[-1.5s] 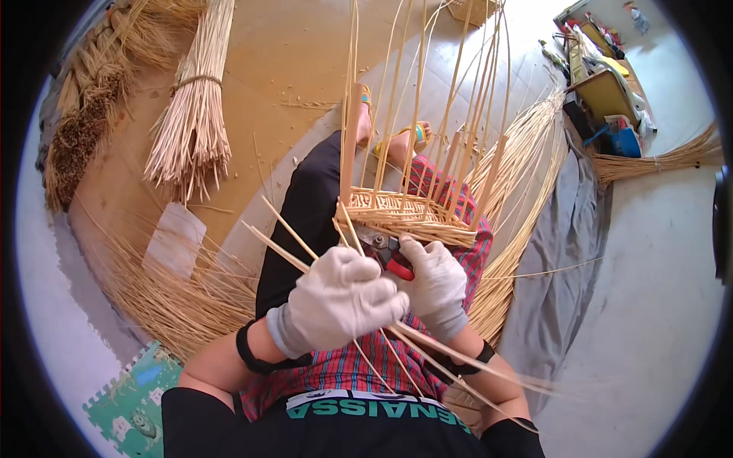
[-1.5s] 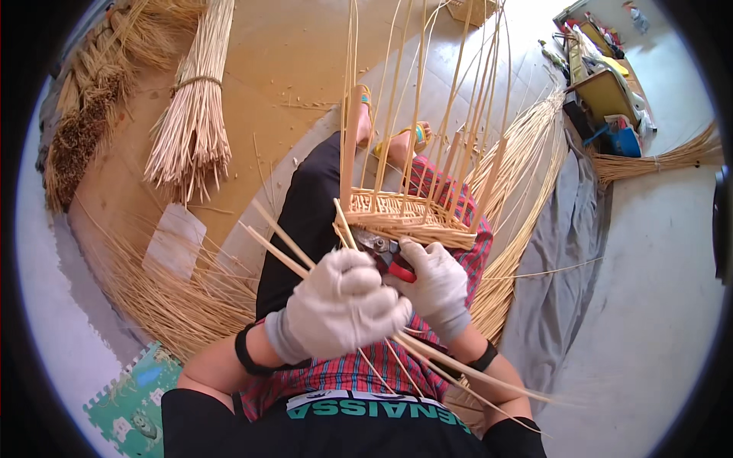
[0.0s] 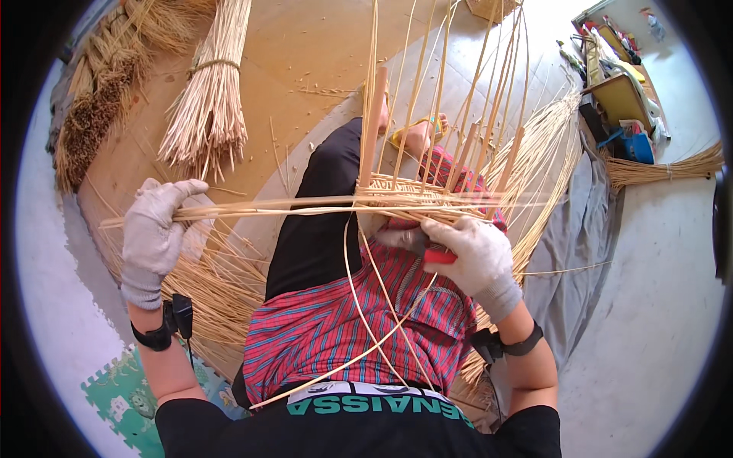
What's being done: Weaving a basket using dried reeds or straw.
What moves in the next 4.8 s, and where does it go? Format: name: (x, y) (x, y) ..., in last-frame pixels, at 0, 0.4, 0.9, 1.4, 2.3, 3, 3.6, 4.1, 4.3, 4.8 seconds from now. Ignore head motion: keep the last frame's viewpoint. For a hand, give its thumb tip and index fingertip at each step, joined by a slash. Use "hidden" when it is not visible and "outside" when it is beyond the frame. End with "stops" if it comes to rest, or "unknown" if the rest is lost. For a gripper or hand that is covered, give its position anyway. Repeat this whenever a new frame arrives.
partly woven wicker basket with upright stakes: (424, 200) (426, 197) (416, 181) (412, 162) (424, 163) (433, 170) (418, 167) (448, 175) (445, 180) (421, 183)
red-handled pruning shears: (421, 245) (418, 233) (469, 215) (465, 160) (455, 161) (444, 142) (442, 123) (541, 184) (533, 209) (508, 228)
small bunch of reed offcuts: (246, 208) (252, 202) (90, 115) (55, 193) (421, 84) (412, 86) (306, 117) (345, 124) (390, 119) (380, 119)
left hand: (179, 216)/(196, 184) (203, 223)/(195, 217) (51, 192)/(69, 192) (58, 184)/(56, 165) (398, 131)/(394, 129) (402, 135)/(396, 135) (321, 149)/(332, 133) (354, 161)/(356, 139) (390, 160)/(393, 123) (375, 182)/(378, 145)
right hand: (435, 263)/(439, 219) (422, 259)/(438, 214) (457, 227)/(479, 188) (459, 184)/(471, 153) (460, 187)/(483, 150) (470, 158)/(465, 118) (435, 137)/(433, 153) (528, 193)/(504, 186) (516, 225)/(494, 213) (488, 233)/(477, 221)

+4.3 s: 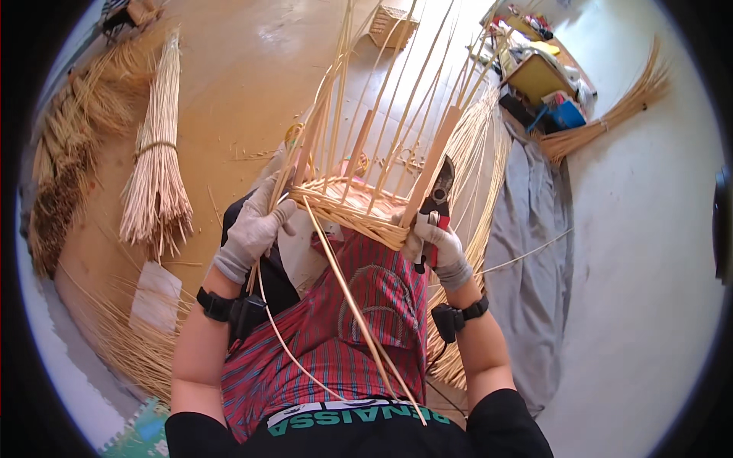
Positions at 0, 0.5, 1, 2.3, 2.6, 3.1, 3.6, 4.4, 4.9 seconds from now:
partly woven wicker basket with upright stakes: (355, 208) (345, 218) (326, 226) stops
red-handled pruning shears: (436, 206) (422, 232) (400, 271) (398, 263) (392, 254) (388, 270) (395, 283) (377, 265) (341, 263)
small bunch of reed offcuts: (286, 169) (276, 172) (264, 188) (264, 201) (266, 205) (415, 239) (391, 222) (370, 201) (368, 296)
left hand: (293, 203)/(292, 172) (283, 224)/(282, 193) (276, 234)/(270, 216) (276, 228)/(271, 214) (278, 229)/(272, 215) (381, 264)/(372, 235) (377, 260)/(362, 227) (357, 246)/(347, 210) (322, 307)/(331, 296)
right hand: (422, 225)/(401, 222) (401, 241)/(391, 235) (393, 293)/(410, 260) (410, 269)/(411, 241) (406, 262)/(400, 227) (392, 289)/(403, 246) (397, 304)/(416, 260) (383, 283)/(391, 249) (348, 285)/(360, 247)

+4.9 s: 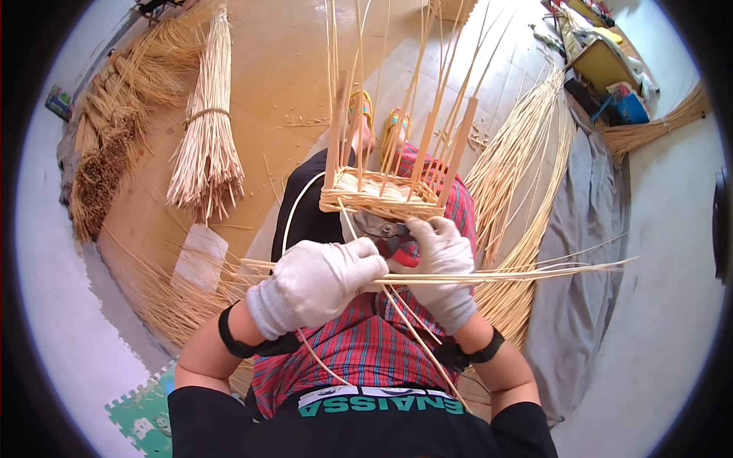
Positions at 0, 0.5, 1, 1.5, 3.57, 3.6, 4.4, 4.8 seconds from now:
partly woven wicker basket with upright stakes: (381, 195) (377, 190) (382, 184) (416, 165) (362, 185) (363, 186) (375, 179) (423, 168)
red-handled pruning shears: (394, 238) (376, 226) (410, 213) (477, 177) (367, 171) (367, 172) (412, 164) (497, 181)
small bunch of reed offcuts: (418, 278) (401, 291) (438, 177) (456, 107) (316, 33) (317, 36) (126, 256) (167, 181)
left hand: (367, 285)/(378, 273) (357, 283)/(367, 271) (260, 216)/(259, 185) (401, 153)/(403, 127) (332, 62)/(341, 87) (330, 62)/(340, 87) (130, 250)/(171, 232) (195, 176)/(219, 176)
right hand: (398, 262)/(416, 223) (380, 249)/(394, 213) (415, 246)/(409, 218) (465, 179)/(460, 175) (374, 194)/(397, 174) (374, 194)/(395, 174) (397, 155)/(399, 167) (497, 168)/(491, 186)

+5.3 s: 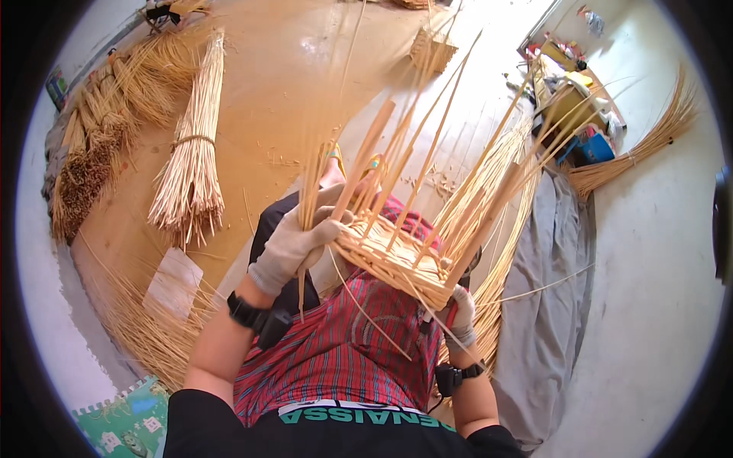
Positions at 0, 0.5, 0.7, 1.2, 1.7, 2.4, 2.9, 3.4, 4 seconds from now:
partly woven wicker basket with upright stakes: (392, 250) (361, 245) (361, 243) (361, 243) (361, 243) (353, 235) (349, 232) (355, 241) (361, 246)
red-handled pruning shears: (460, 282) (416, 302) (425, 302) (401, 285) (408, 289) (356, 266) (338, 257) (405, 255) (361, 272)
small bunch of reed offcuts: (309, 183) (281, 224) (396, 285) (458, 329) (264, 238) (294, 224) (290, 225) (136, 308) hidden
left hand: (339, 224)/(343, 196) (314, 258)/(308, 238) (367, 288)/(387, 266) (386, 321)/(402, 314) (305, 256)/(293, 247) (311, 249)/(316, 255) (309, 249)/(316, 253) (156, 314)/(160, 313) (250, 239)/(251, 227)
right hand: (453, 286)/(440, 267) (409, 291)/(410, 279) (411, 297)/(421, 291) (398, 302)/(422, 272) (394, 311)/(406, 296) (376, 277)/(361, 241) (365, 249)/(361, 243) (390, 273)/(387, 266) (344, 291)/(343, 265)

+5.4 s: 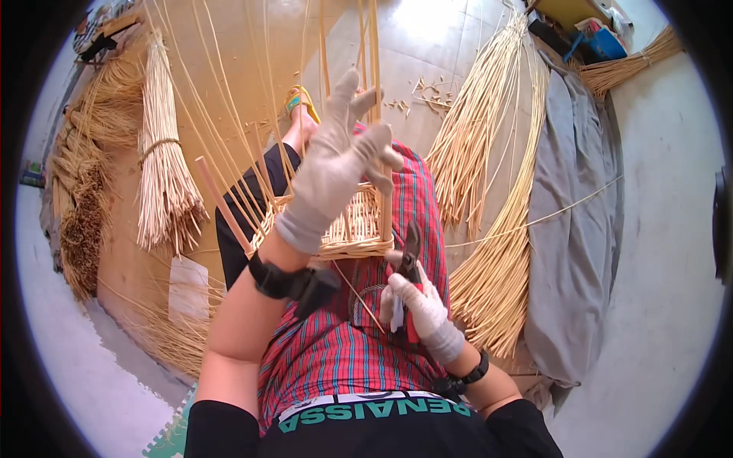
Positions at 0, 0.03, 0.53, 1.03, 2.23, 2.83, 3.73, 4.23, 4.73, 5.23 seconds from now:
partly woven wicker basket with upright stakes: (341, 222) (341, 222) (341, 222) (341, 222) (341, 222) (341, 222) (313, 217) (319, 211) (323, 200) (309, 223)
red-handled pruning shears: (408, 271) (405, 275) (381, 292) (395, 296) hidden hidden hidden hidden hidden hidden
single reed stake: hidden hidden (228, 171) (175, 198) (152, 286) hidden hidden hidden hidden hidden
left hand: (385, 134)/(357, 86) (380, 116)/(356, 75) (278, 196)/(304, 191) (230, 222)/(257, 212) (218, 310)/(211, 311) (214, 235)/(212, 218) (248, 247)/(266, 241) (267, 239)/(252, 225) (264, 224)/(257, 196) (276, 229)/(248, 209)
right hand: (395, 277)/(390, 256) (394, 282)/(387, 264) (380, 283)/(353, 292) (385, 291)/(378, 312) (462, 305)/(458, 305) (456, 280)/(448, 279) (384, 272)/(416, 227) (381, 268)/(389, 237) (369, 247)/(387, 203) (393, 231)/(416, 196)

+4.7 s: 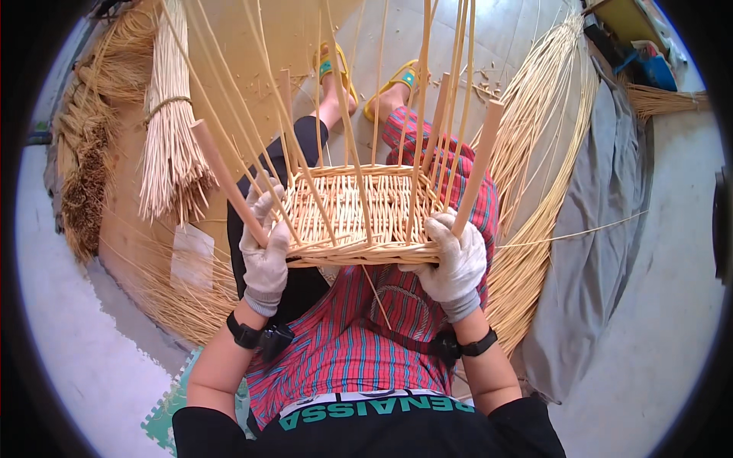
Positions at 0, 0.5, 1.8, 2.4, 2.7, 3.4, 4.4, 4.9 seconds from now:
partly woven wicker basket with upright stakes: (361, 215) (355, 236) (345, 227) (357, 224) (354, 224) (356, 225) (351, 206) (351, 206)
left hand: (283, 225)/(276, 191) (298, 240)/(267, 223) (344, 246)/(352, 227) (341, 242)/(338, 201) (338, 244)/(325, 205) (245, 221)/(227, 199) (224, 228)/(240, 202) (362, 315)/(372, 295)
right hand: (401, 262)/(431, 221) (436, 261)/(473, 233) (350, 212)/(373, 207) (441, 197)/(437, 187) unknown

